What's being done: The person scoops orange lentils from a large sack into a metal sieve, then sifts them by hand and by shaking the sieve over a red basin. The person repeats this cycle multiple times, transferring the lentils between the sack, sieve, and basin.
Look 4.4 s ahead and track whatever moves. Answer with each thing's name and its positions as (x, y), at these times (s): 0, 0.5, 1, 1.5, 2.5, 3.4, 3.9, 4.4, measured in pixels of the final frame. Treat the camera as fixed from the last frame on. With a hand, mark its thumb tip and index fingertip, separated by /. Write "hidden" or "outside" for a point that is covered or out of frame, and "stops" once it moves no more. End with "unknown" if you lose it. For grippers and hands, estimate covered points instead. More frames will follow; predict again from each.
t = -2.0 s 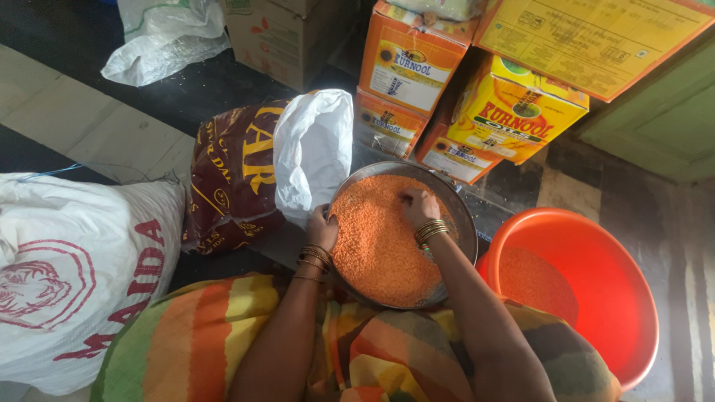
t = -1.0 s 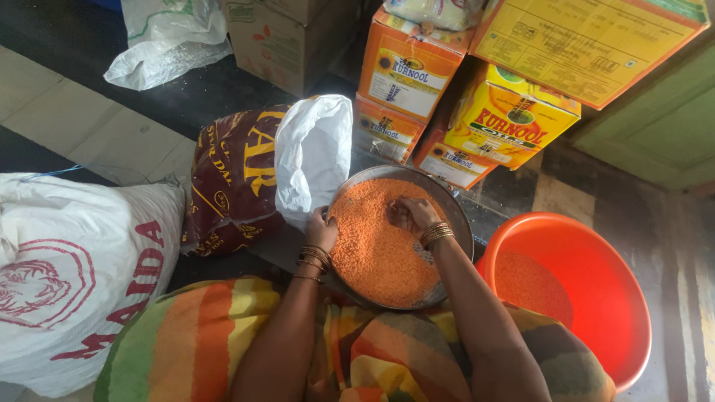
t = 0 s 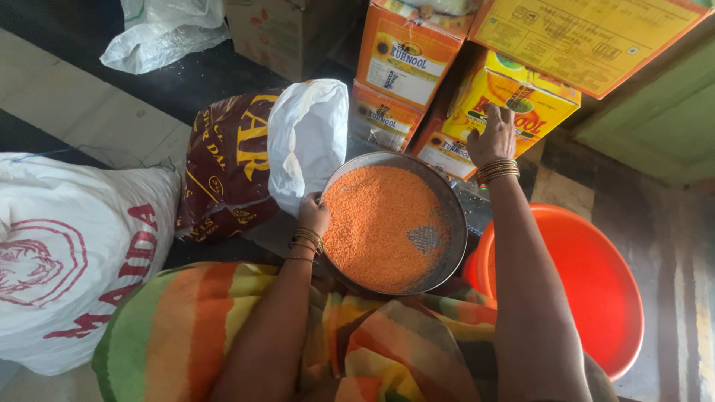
right hand: (475, 133)/(481, 111) (399, 208)/(397, 203) (407, 196)/(407, 190) (444, 184)/(443, 183) (359, 235)/(337, 217) (402, 205)/(398, 195) (412, 262)/(396, 262) (426, 239)/(413, 240)

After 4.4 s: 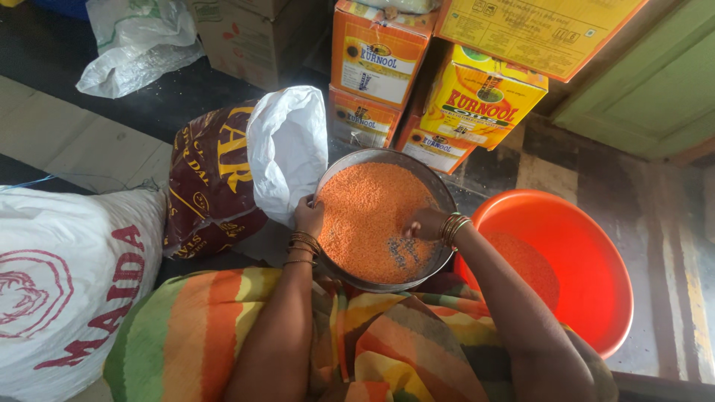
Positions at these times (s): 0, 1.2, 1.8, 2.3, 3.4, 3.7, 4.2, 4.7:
round metal sieve with orange lentils: (387, 220) (386, 219) (374, 227) (372, 228) (375, 230) (384, 221) (387, 221) (391, 222)
left hand: (321, 201)/(314, 197) (321, 204)/(320, 193) (309, 210)/(305, 203) (308, 213)/(304, 203) (309, 207)/(302, 201) (319, 204)/(313, 199) (323, 198)/(317, 194) (329, 198)/(323, 193)
right hand: (414, 234)/(402, 236) (367, 210)/(368, 215) (369, 226)/(366, 228) (448, 203)/(445, 193) (387, 214)/(385, 214) (394, 203)/(388, 211) (403, 201)/(395, 208) (412, 214)/(404, 212)

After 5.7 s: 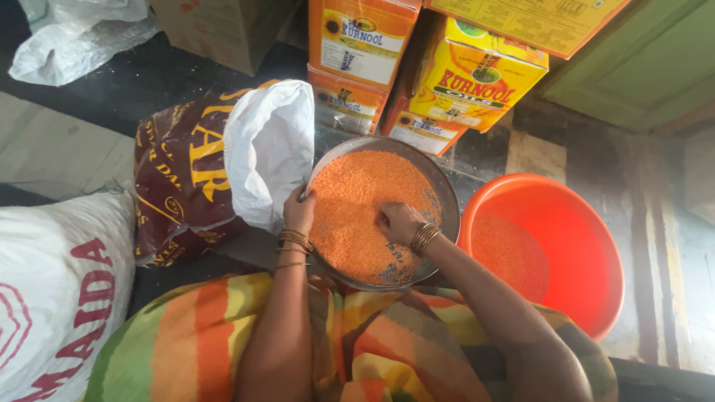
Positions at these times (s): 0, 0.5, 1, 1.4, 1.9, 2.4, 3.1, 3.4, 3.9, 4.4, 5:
round metal sieve with orange lentils: (382, 212) (381, 211) (380, 211) (386, 214) (389, 210) stops
left hand: (314, 192)/(308, 184) (316, 186)/(314, 179) (322, 179)/(322, 172) (323, 181)/(321, 176) (326, 180)/(322, 175) (322, 188)/(321, 181) stops
right hand: (379, 223)/(381, 221) (465, 158)/(464, 129) (361, 239)/(347, 234) (382, 211)/(368, 196) (384, 271)/(367, 276) (403, 222)/(392, 220) (347, 208)/(341, 198) (405, 190)/(399, 185) (384, 237)/(374, 240) (358, 238)/(348, 241) (422, 187)/(414, 180)

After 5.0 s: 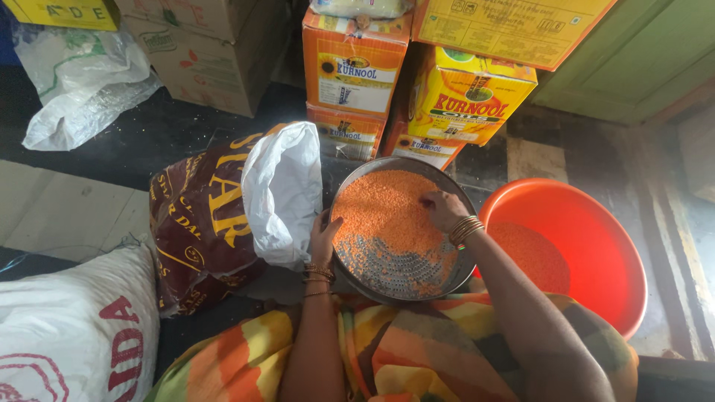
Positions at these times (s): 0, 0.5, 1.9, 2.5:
right hand: (431, 205)/(422, 200) (424, 217)/(403, 205) (395, 192)/(397, 192) (431, 174)/(430, 174)

